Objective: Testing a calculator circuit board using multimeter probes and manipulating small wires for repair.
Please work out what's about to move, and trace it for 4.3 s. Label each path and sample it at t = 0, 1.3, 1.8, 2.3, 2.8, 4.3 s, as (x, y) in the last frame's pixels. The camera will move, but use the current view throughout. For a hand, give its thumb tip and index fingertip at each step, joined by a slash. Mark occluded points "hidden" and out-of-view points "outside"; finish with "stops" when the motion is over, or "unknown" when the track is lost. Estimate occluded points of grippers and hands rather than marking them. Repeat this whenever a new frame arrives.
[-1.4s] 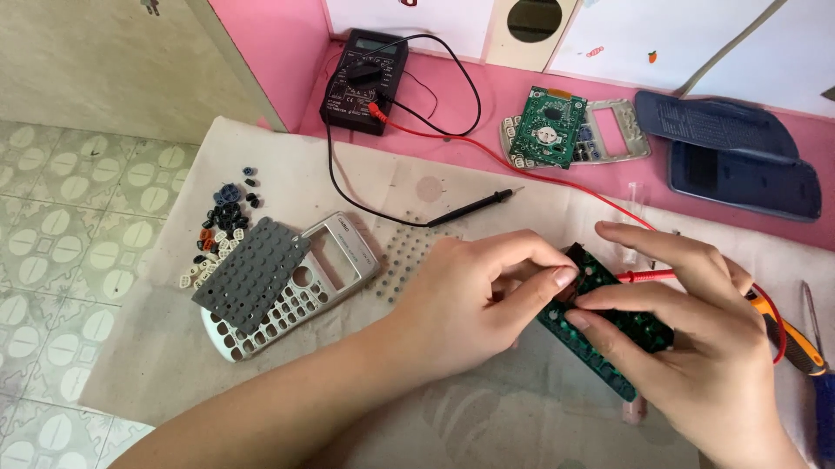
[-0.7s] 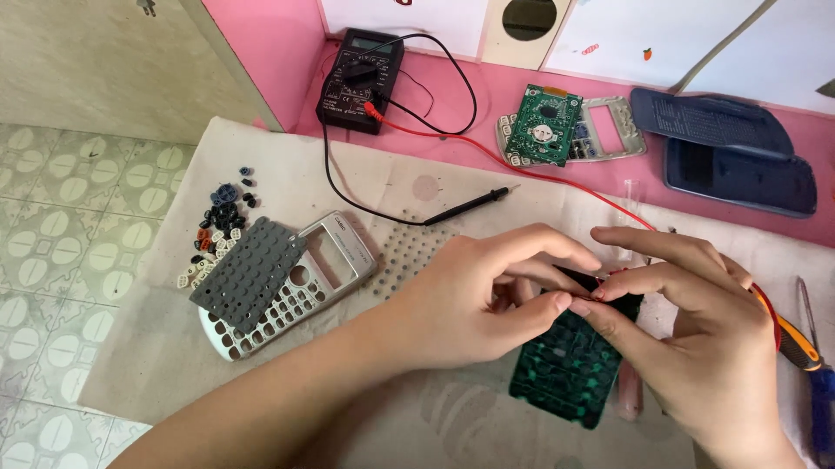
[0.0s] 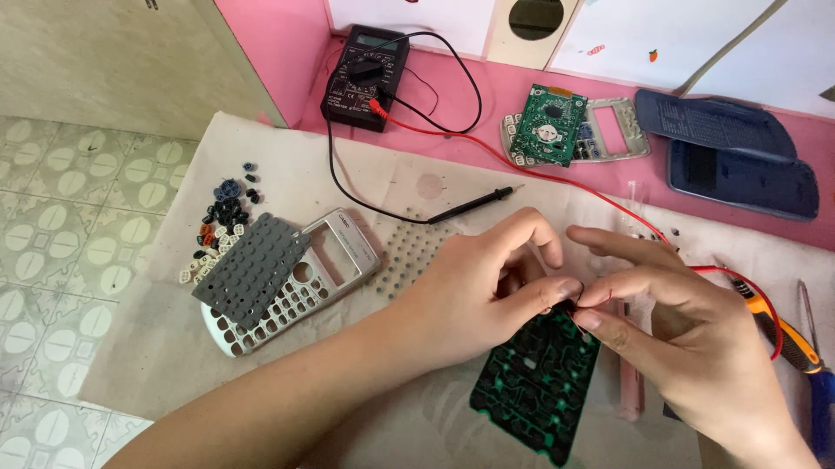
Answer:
left hand: (575, 290)/(548, 270) (570, 321)/(584, 320) (569, 307)/(577, 313) (575, 310)/(579, 312) (575, 309)/(579, 308) (578, 312)/(570, 319)
right hand: (584, 316)/(581, 312) (609, 298)/(607, 310) (601, 303)/(595, 306) (601, 303)/(598, 306) (599, 303)/(590, 308) (596, 294)/(597, 303)

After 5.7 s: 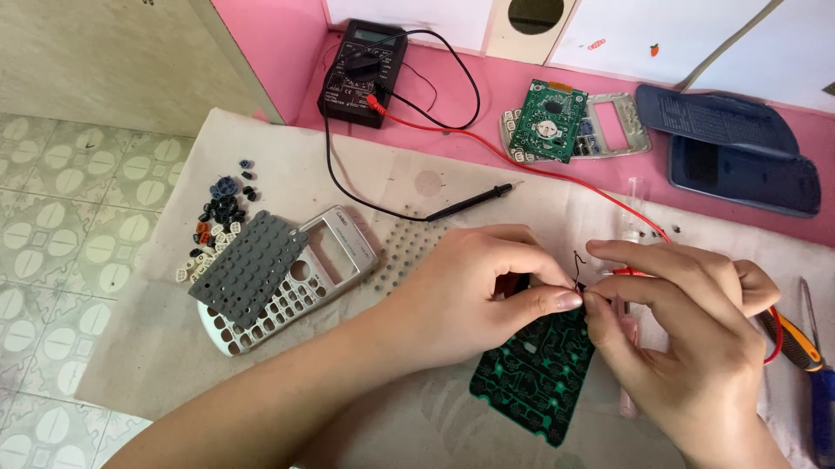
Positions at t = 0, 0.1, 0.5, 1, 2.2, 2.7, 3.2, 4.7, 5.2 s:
dark green circuit board with thin wires: (538, 357) (539, 355) (549, 352) (545, 348) (524, 333) (551, 326) (556, 331) (524, 325) (534, 341)
left hand: (576, 302)/(571, 303) (577, 295)/(569, 300) (577, 287)/(566, 292) (572, 287)/(564, 294) (549, 288)/(551, 290) (560, 291)/(562, 293) (561, 299)/(549, 309) (544, 287)/(540, 295) (548, 301)/(554, 305)
right hand: (595, 281)/(593, 299) (596, 283)/(596, 303) (600, 280)/(602, 291) (597, 284)/(597, 296) (595, 276)/(623, 275) (577, 283)/(577, 288) (579, 283)/(580, 305) (579, 277)/(578, 299) (574, 290)/(576, 305)

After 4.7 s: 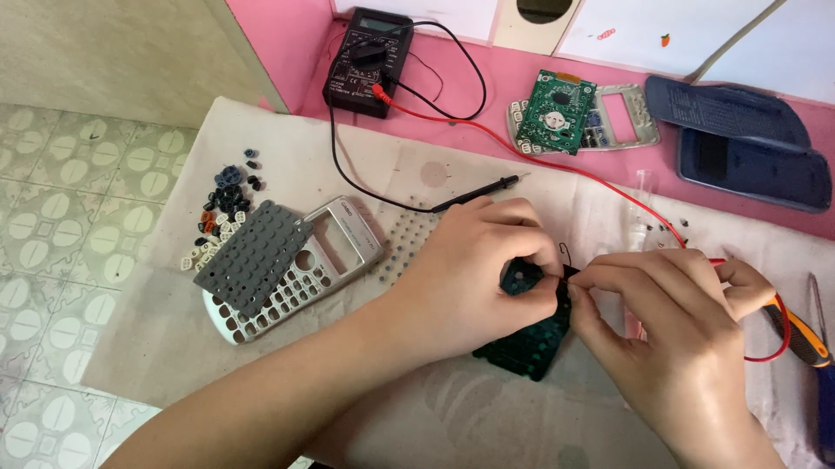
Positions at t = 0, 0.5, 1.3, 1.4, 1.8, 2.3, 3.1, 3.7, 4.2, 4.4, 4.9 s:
dark green circuit board with thin wires: (530, 317) (540, 333) (516, 346) (510, 340) (516, 332) (516, 327) (535, 327) (516, 335) (538, 326) (546, 330) (539, 323)
left hand: (551, 278)/(547, 285) (555, 292)/(560, 296) (547, 313)/(546, 308) (538, 315)/(539, 310) (528, 304)/(524, 302) (532, 303)/(528, 299) (554, 290)/(546, 294) (516, 299)/(495, 296) (556, 291)/(545, 286) (555, 284)/(546, 289) (560, 287)/(553, 291)
right hand: (586, 269)/(584, 291) (581, 282)/(582, 297) (594, 297)/(567, 303) (592, 292)/(561, 303) (575, 295)/(559, 296) (572, 293)/(560, 293) (577, 281)/(577, 290) (556, 289)/(546, 305) (580, 284)/(573, 295) (579, 284)/(570, 291) (579, 281)/(577, 288)

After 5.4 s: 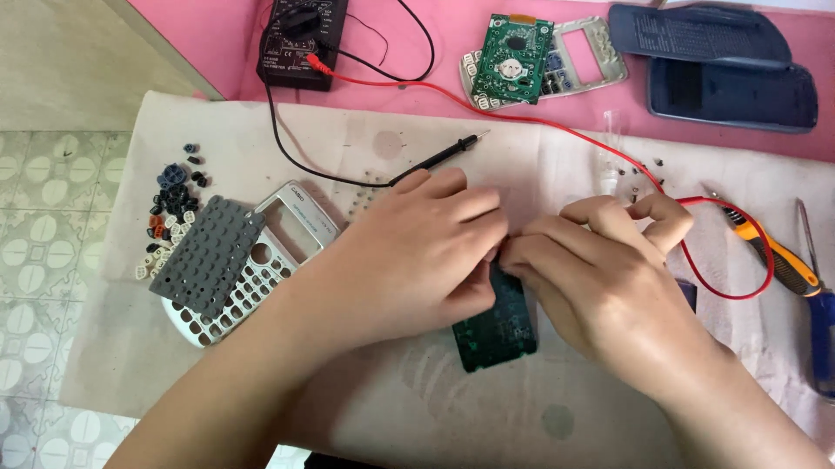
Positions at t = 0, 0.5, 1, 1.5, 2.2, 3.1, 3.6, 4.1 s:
dark green circuit board with thin wires: (489, 302) (502, 326) (523, 311) (521, 310) (512, 306) (538, 276) (517, 260) (525, 274)
left hand: (482, 267)/(463, 261) (489, 264)/(472, 278) (516, 261)/(494, 259) (507, 251)/(495, 258) (496, 249)/(486, 255) (502, 232)/(491, 240) (517, 217)/(517, 223) (524, 223)/(520, 224)
right hand: (519, 246)/(514, 266) (527, 263)/(514, 268) (544, 226)/(539, 251) (550, 236)/(536, 243) (537, 250)/(521, 253) (541, 234)/(534, 247) (557, 219)/(553, 230) (552, 221)/(552, 233)

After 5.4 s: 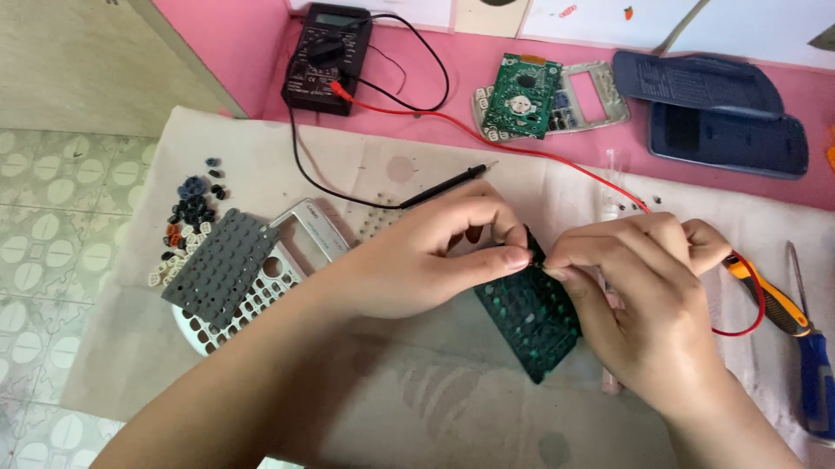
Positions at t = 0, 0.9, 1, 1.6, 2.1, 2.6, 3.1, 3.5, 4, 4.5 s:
dark green circuit board with thin wires: (526, 305) (497, 297) (492, 290) (473, 284) (475, 282) (473, 282) (503, 254) (508, 264) (514, 269) (515, 253)
left hand: (525, 257)/(519, 267) (520, 242)/(505, 258) (512, 244)/(513, 260) (506, 245)/(506, 243) (501, 244)/(494, 215) (506, 241)/(502, 219) (532, 303)/(535, 198) (524, 264)/(537, 218) (512, 245)/(526, 209) (526, 270)/(528, 254)
right hand: (566, 255)/(554, 274) (564, 269)/(547, 255) (556, 277)/(555, 255) (528, 268)/(537, 243) (526, 267)/(524, 267) (521, 266)/(542, 259) (534, 257)/(538, 228) (535, 278)/(549, 257) (574, 254)/(579, 251) (578, 262)/(575, 251)

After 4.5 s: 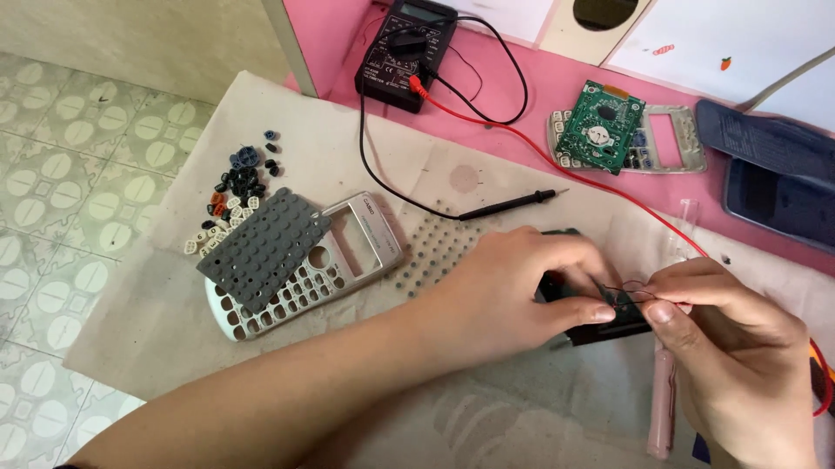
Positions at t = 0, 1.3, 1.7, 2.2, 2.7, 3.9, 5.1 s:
dark green circuit board with thin wires: (587, 292) (601, 284) (594, 279) (592, 284) (611, 294) (598, 297) (596, 302)
left hand: (610, 315)/(609, 298) (621, 292)/(627, 305) (616, 297)/(614, 307) (628, 329)/(602, 339) (637, 330)/(646, 327) (632, 303)/(616, 331) (636, 307)/(626, 322)
right hand: (653, 313)/(652, 302) (639, 307)/(640, 312) (638, 316)/(636, 328) (647, 307)/(636, 311) (643, 323)/(663, 335) (650, 336)/(683, 313) (613, 331)/(613, 331)

